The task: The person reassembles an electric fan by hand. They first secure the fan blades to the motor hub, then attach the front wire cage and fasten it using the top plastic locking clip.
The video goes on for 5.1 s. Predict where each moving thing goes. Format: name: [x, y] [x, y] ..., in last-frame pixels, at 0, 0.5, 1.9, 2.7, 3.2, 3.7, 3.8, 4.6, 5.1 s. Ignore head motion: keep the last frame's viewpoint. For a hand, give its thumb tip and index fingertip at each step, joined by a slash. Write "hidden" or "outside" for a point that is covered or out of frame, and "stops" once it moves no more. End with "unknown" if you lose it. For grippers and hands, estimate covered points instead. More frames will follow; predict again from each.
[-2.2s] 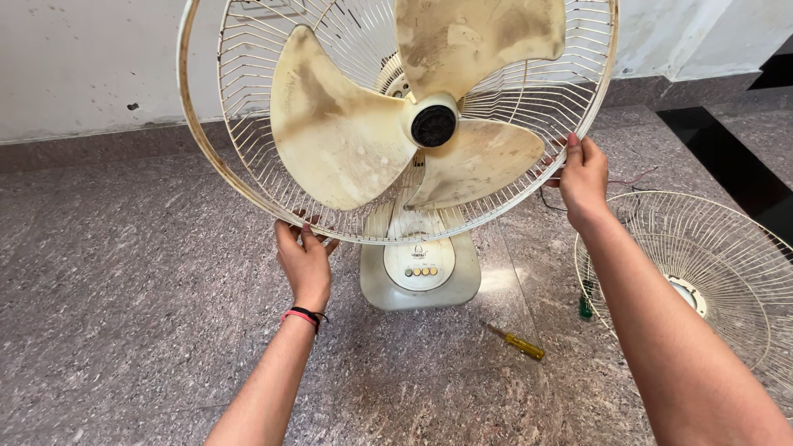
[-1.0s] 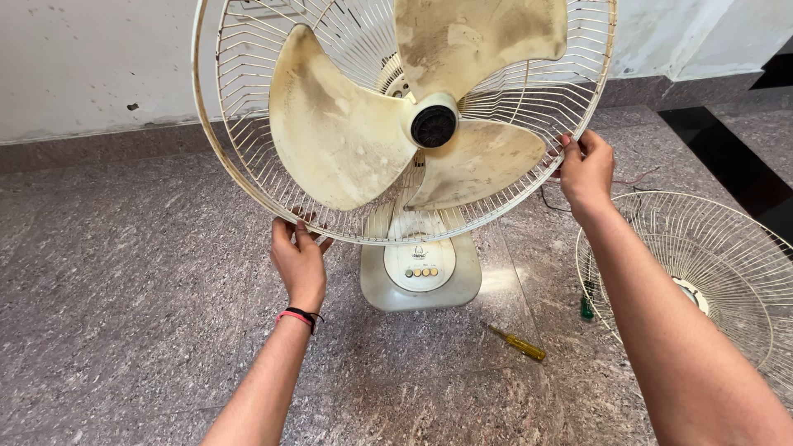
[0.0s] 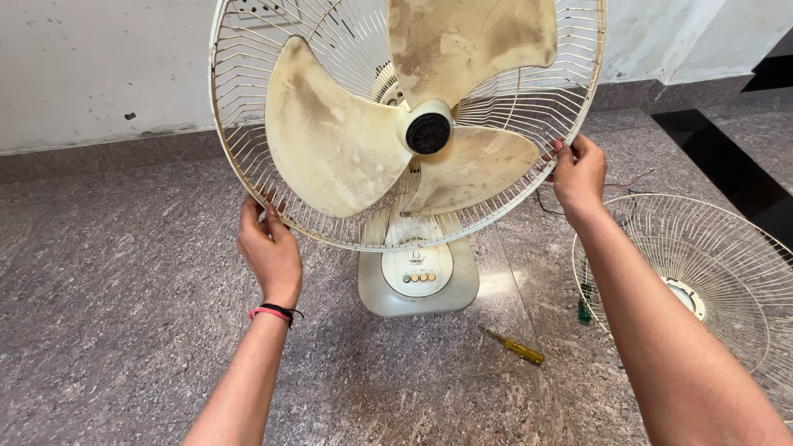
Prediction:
left hand: [270, 210]/[260, 192] [254, 191]/[245, 173] [230, 82]/[214, 45] outside outside outside outside outside outside
right hand: [558, 142]/[554, 144] [556, 144]/[552, 148] [551, 148]/[547, 152] [550, 150]/[549, 152] [549, 155]/[550, 154] [564, 134]/[563, 141] [571, 124]/[568, 129] [592, 49]/[586, 46] [581, 4]/outside

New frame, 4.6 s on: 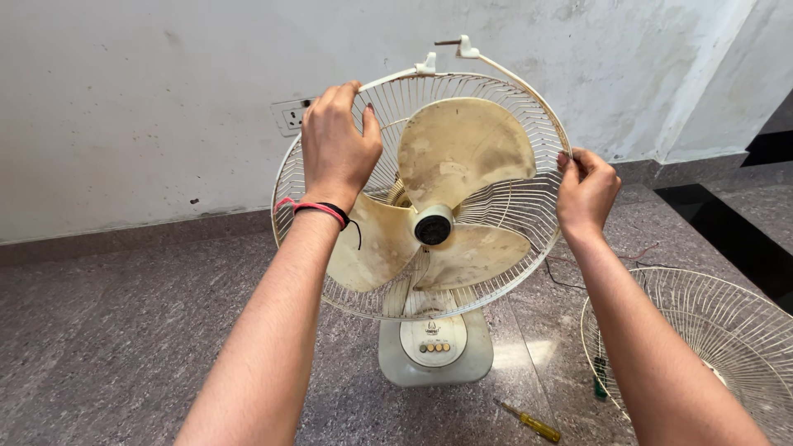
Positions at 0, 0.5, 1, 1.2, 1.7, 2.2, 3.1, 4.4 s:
right hand: [567, 156]/[562, 153] [553, 127]/[555, 122] [546, 125]/[543, 118] [553, 122]/[548, 116] [556, 121]/[549, 116] [557, 123]/[551, 116] [555, 112]/[548, 108] [521, 105]/[520, 90]

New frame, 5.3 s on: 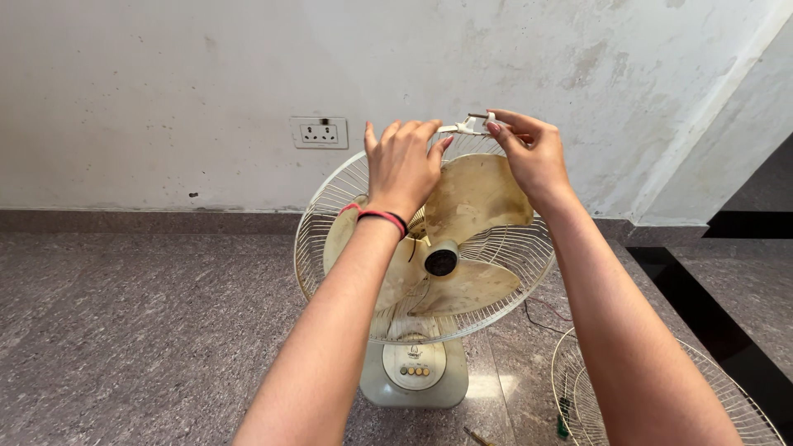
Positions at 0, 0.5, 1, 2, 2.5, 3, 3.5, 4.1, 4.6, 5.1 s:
white plastic fan guard locking ring with clip: [416, 342] [417, 344] [418, 344] [419, 344] [419, 344] [420, 344] [420, 344] [423, 343] [429, 342] [432, 334]
left hand: [446, 142]/[437, 126] [456, 125]/[451, 128] [455, 123]/[453, 126] [454, 120]/[453, 123] [453, 121]/[452, 123] [451, 120]/[452, 122] [453, 123]/[453, 124] [464, 119]/[458, 123] stops

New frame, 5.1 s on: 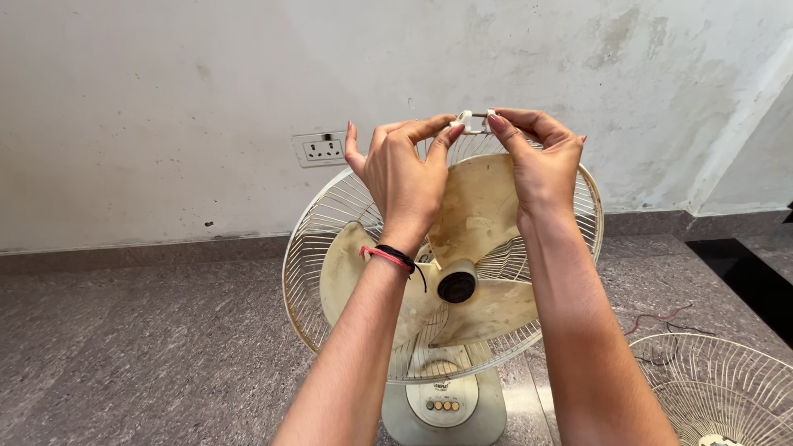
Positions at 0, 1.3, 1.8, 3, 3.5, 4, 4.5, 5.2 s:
right hand: [491, 117]/[492, 112] [497, 120]/[499, 112] [501, 116]/[498, 118] [494, 113]/[492, 124] [492, 116]/[494, 130] [488, 108]/[490, 130] [473, 138]/[483, 127] [475, 136]/[486, 125]

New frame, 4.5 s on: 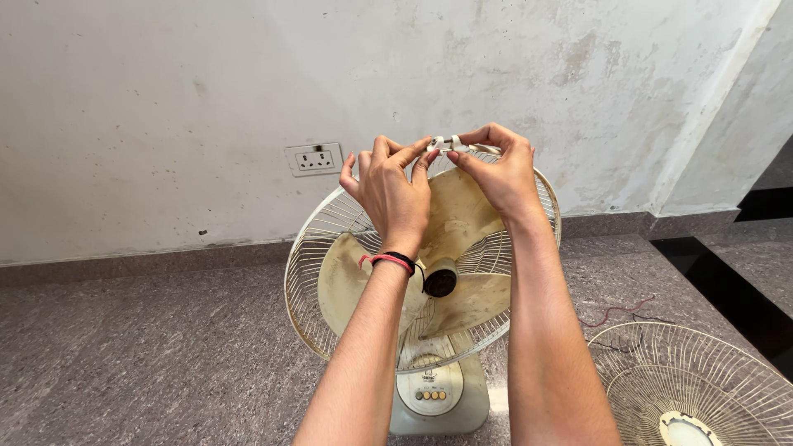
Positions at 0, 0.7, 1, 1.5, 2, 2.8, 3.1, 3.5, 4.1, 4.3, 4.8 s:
left hand: [432, 152]/[430, 144] [433, 154]/[432, 139] [433, 153]/[432, 140] [432, 153]/[431, 138] [430, 152]/[431, 139] [432, 158]/[433, 137] [433, 151]/[432, 140] [431, 152]/[432, 141] [434, 144]/[434, 138] [427, 137]/[433, 124] [429, 135]/[433, 135]

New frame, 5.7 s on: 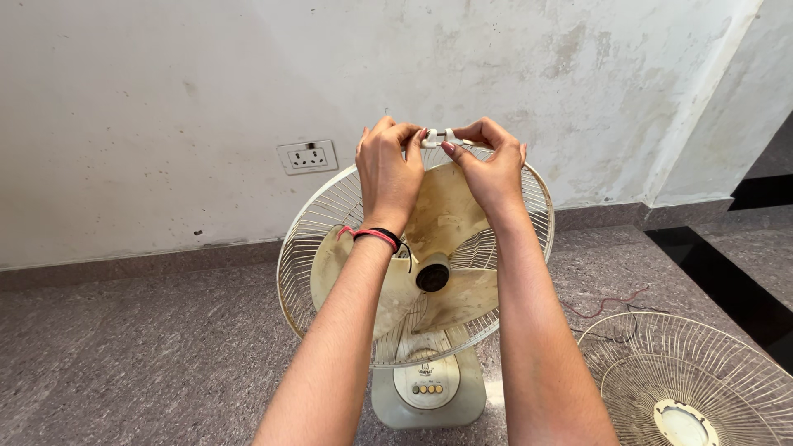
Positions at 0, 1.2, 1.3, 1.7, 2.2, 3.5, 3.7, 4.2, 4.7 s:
right hand: [441, 146]/[454, 141] [441, 145]/[453, 139] [442, 147]/[452, 141] [439, 144]/[443, 124] [439, 135]/[442, 136] [443, 132]/[446, 133] [444, 134]/[447, 134] [438, 133]/[441, 137] [442, 131]/[441, 134]

